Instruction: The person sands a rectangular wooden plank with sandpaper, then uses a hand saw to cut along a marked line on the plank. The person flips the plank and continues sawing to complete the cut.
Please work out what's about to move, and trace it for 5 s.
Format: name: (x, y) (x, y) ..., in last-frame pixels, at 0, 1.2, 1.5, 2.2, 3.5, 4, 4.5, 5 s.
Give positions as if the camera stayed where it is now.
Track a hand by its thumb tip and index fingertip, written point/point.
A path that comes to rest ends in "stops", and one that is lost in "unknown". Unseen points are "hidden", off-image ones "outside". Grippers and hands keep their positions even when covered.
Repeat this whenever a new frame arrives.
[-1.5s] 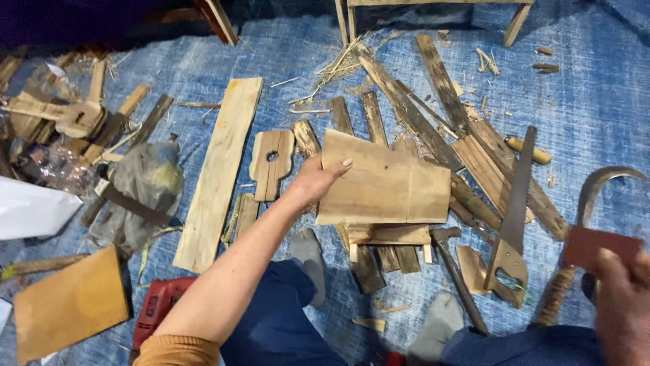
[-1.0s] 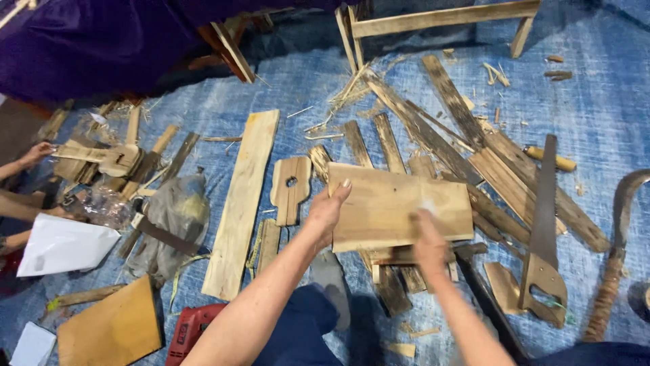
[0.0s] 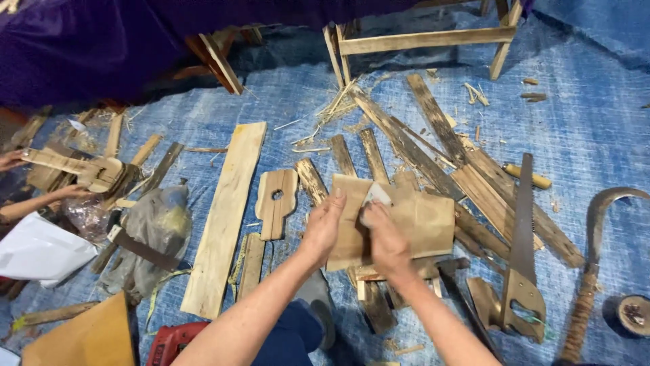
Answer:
wide rectangular wooden plank with marked line: (392, 224) (376, 218) (370, 219) (364, 218) (373, 220) (369, 216) (367, 220) (363, 221)
sandpaper piece, red with white back: (376, 199) (444, 224) (351, 225) (364, 224) (356, 228) (383, 213) (439, 225) (451, 222)
left hand: (355, 187)/(361, 198) (330, 182)/(335, 191) (327, 183)/(333, 191) (322, 182)/(334, 192) (325, 186)/(333, 191) (321, 181)/(328, 187) (326, 187)/(328, 187) (325, 187)/(338, 203)
right hand: (355, 222)/(351, 205) (453, 232)/(456, 220) (352, 248)/(349, 232) (367, 250)/(356, 235) (368, 254)/(351, 243) (386, 238)/(387, 221) (429, 237)/(437, 217) (454, 228)/(452, 225)

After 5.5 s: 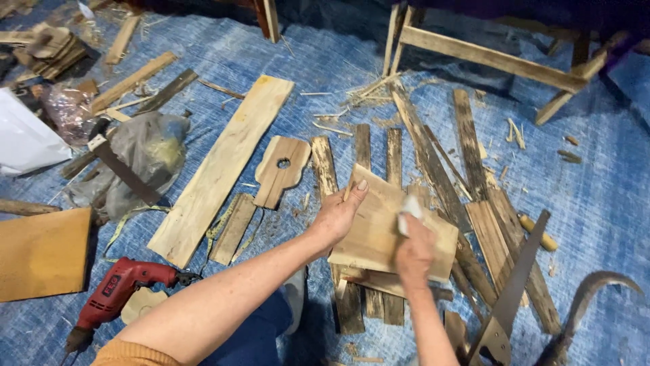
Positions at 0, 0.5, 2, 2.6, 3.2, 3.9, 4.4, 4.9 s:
wide rectangular wooden plank with marked line: (394, 228) (393, 222) (472, 256) (434, 264) (412, 228) (393, 259) (394, 250) (388, 251)
sandpaper piece, red with white back: (410, 211) (381, 218) (510, 307) (472, 306) (457, 295) (358, 278) (424, 271) (440, 285)
left hand: (367, 181)/(363, 194) (367, 174)/(361, 187) (472, 262)/(499, 242) (357, 245)/(414, 189) (400, 173)/(358, 184) (349, 241)/(347, 228) (358, 227)/(350, 220) (349, 221)/(339, 218)
right hand: (410, 229)/(398, 213) (393, 237)/(381, 220) (502, 320)/(511, 329) (469, 316)/(481, 309) (454, 305)/(462, 295) (367, 307)/(349, 284) (421, 297)/(420, 284) (431, 299)/(430, 283)

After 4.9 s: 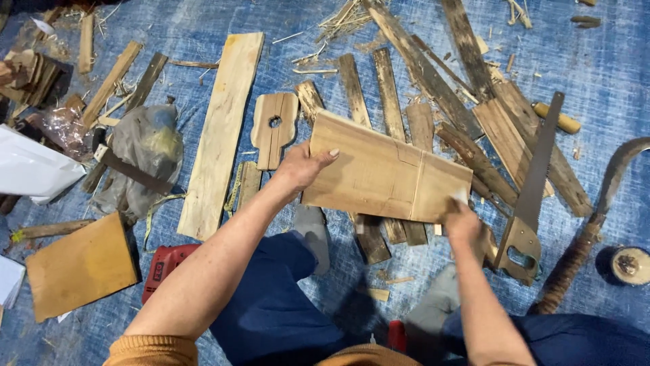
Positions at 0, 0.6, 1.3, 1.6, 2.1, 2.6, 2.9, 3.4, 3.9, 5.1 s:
sandpaper piece, red with white back: (459, 199) (420, 146) (451, 162) (446, 180) (468, 212) (443, 201) (400, 192) (438, 203) (372, 194) (430, 211)
left hand: (339, 153)/(330, 154) (323, 132)/(320, 148) (333, 136)/(327, 150) (332, 133)/(324, 150) (337, 132)/(332, 146) (325, 128)/(322, 142) (334, 128)/(334, 141) (329, 123)/(330, 134) (319, 113)/(326, 137) (315, 115)/(332, 121)
right hand: (453, 214)/(449, 200) (414, 178)/(405, 156) (443, 179)/(445, 169) (451, 194)/(454, 179) (473, 219)/(469, 211) (433, 222)/(431, 206) (395, 216)/(392, 195) (449, 227)/(445, 219) (384, 219)/(369, 204) (435, 225)/(435, 210)

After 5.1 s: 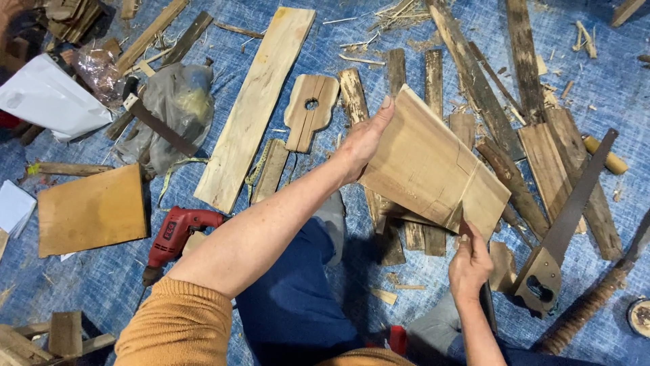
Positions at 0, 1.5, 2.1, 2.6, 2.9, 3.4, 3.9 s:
wide rectangular wooden plank with marked line: (433, 169) (424, 169) (436, 171) (436, 167) (446, 171) stops
sandpaper piece, red with white back: (464, 224) (450, 197) (424, 176) (499, 190) (486, 152) (442, 205) (472, 242)
left hand: (389, 103)/(391, 113) (388, 106)/(391, 119) (408, 123)/(400, 121) (412, 132)/(404, 130) (403, 130)/(395, 128) (399, 128)/(393, 123) (395, 127)/(388, 119)
right hand: (467, 239)/(469, 224) (447, 216)/(443, 204) (425, 205)/(413, 185) (493, 210)/(495, 195) (471, 184)/(466, 162) (418, 208)/(433, 195) (465, 259)/(465, 244)

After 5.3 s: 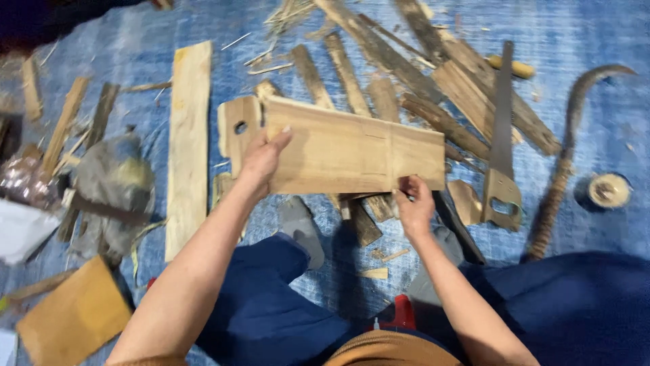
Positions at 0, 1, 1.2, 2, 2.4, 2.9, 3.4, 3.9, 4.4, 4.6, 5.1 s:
wide rectangular wooden plank with marked line: (355, 150) (346, 159) (350, 160) (358, 157) (368, 155) (371, 157) (372, 154) (373, 155) (365, 155) (361, 153) (359, 155)
sandpaper piece, red with white back: (406, 186) (578, 221) stops
hand saw with wooden handle: (502, 142) (502, 142) (502, 142) (496, 141) (500, 142) (500, 140) (500, 141) (499, 143) (506, 144) (465, 128) (381, 158)
left hand: (292, 132)/(287, 129) (273, 135)/(272, 144) (272, 144)/(276, 149) (282, 170)/(276, 173) (287, 179)/(276, 179) (297, 187)/(281, 185) (304, 181)/(275, 181) (331, 174)/(313, 167) (356, 189)/(348, 163) (344, 186)/(349, 164) (345, 184)/(353, 152)
right hand: (395, 192)/(410, 176) (496, 238)/(503, 232) (426, 200)/(423, 209) (467, 187)/(477, 183) (481, 215)/(491, 204) (504, 213)/(512, 210) (489, 227)/(500, 211) (483, 211)/(491, 207) (489, 201)/(496, 204) (457, 209)/(462, 207) (409, 211)/(413, 231)

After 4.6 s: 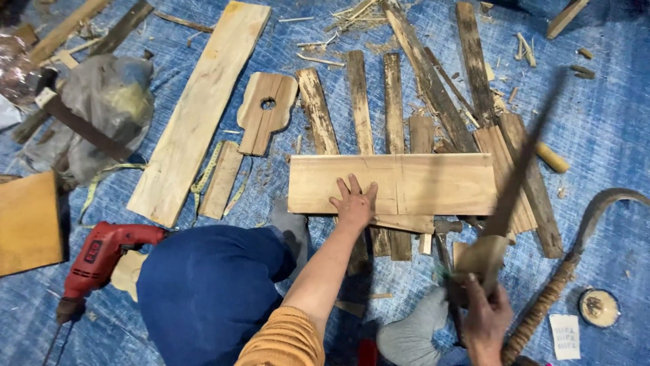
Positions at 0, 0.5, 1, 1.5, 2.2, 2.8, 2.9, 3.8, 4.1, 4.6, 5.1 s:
hand saw with wooden handle: (508, 203) (414, 198) (406, 197) (402, 199) (402, 199) (403, 197) (403, 196) (401, 196) (400, 185) (402, 195) (403, 195)
left hand: (361, 209)/(373, 190) (364, 209)/(383, 179) (369, 205)/(384, 179) (368, 208)/(384, 180) (380, 215)/(384, 180) (374, 212)/(384, 180) (380, 215)/(384, 179) (376, 213)/(384, 179) (370, 212)/(383, 180) (372, 214)/(383, 180) (382, 196)/(382, 188)
right hand: (471, 280)/(475, 280) (424, 264)/(420, 286) (417, 261)/(413, 281) (414, 262)/(410, 282) (407, 272)/(410, 272) (402, 272)/(408, 279) (402, 272)/(407, 275) (404, 280)/(407, 280) (403, 259)/(410, 268) (402, 266)/(408, 273) (397, 266)/(405, 261)

